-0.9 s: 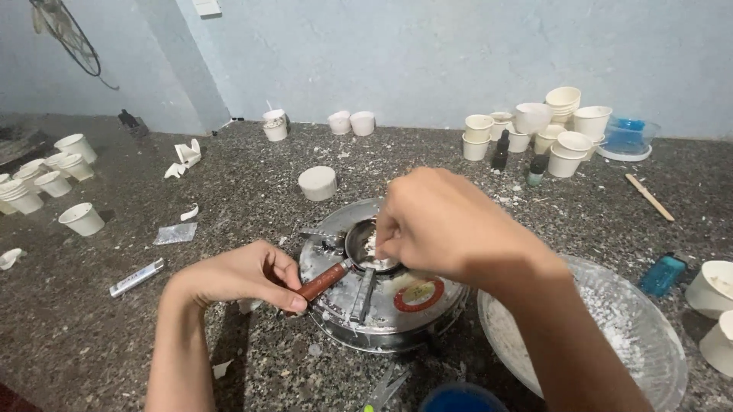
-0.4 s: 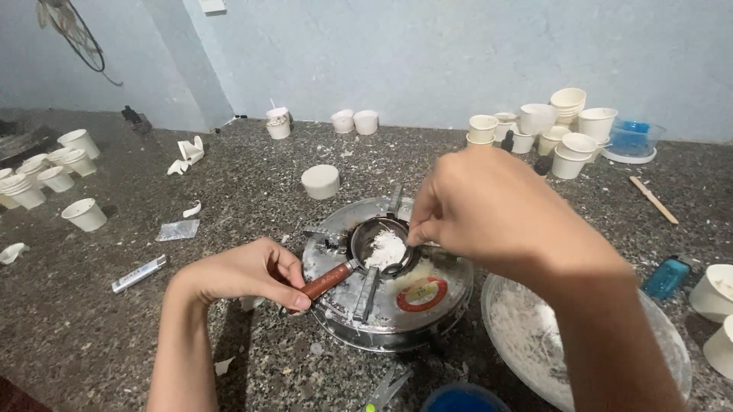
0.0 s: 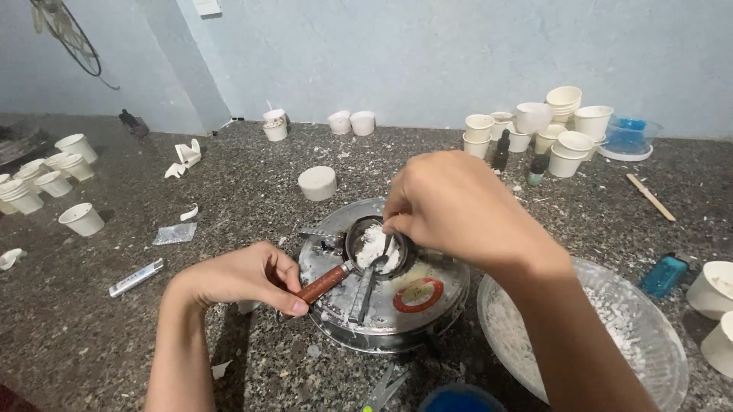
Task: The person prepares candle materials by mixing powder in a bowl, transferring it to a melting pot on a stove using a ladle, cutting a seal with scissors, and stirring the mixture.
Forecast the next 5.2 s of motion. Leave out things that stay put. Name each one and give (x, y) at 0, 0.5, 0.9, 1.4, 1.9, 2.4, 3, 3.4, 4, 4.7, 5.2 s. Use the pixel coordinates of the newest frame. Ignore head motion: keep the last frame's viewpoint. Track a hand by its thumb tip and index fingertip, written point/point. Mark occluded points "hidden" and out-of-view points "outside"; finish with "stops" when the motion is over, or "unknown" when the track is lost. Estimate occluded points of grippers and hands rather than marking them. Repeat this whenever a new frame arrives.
small metal stirring spoon: (385, 250) (374, 232) (369, 231) (369, 243) (369, 237) (371, 234) (369, 239) (367, 236) (369, 240) (380, 222) hidden
right hand: (389, 224)/(384, 227) (382, 218)/(379, 214) (379, 220)/(375, 215) (376, 228)/(371, 228) (380, 225)/(377, 232) (384, 223)/(378, 224) (377, 228)/(373, 230) (376, 225)/(374, 228) (374, 224)/(374, 232) (386, 212)/(386, 213) (388, 246)/(396, 253)

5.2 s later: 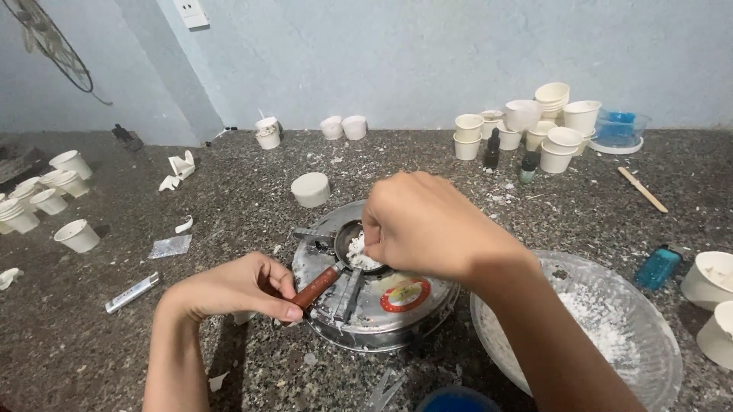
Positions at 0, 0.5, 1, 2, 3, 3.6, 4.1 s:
small metal melting ladle with wooden handle: (340, 267) (341, 266) (341, 267) (341, 267) (340, 267) (341, 258) (331, 255)
small metal stirring spoon: hidden hidden hidden (374, 260) (363, 252) (375, 237) (377, 235)
left hand: (305, 318)/(294, 314) (303, 318)/(293, 314) (303, 318)/(295, 313) (300, 319)/(292, 318) (300, 320)/(290, 318) (297, 307)/(290, 302) (283, 285)/(268, 290)
right hand: (378, 251)/(386, 258) (378, 243)/(392, 252) (379, 246)/(390, 259) (370, 249)/(365, 248) (346, 245)/(345, 236) (381, 228)/(384, 241) (388, 228)/(385, 231)

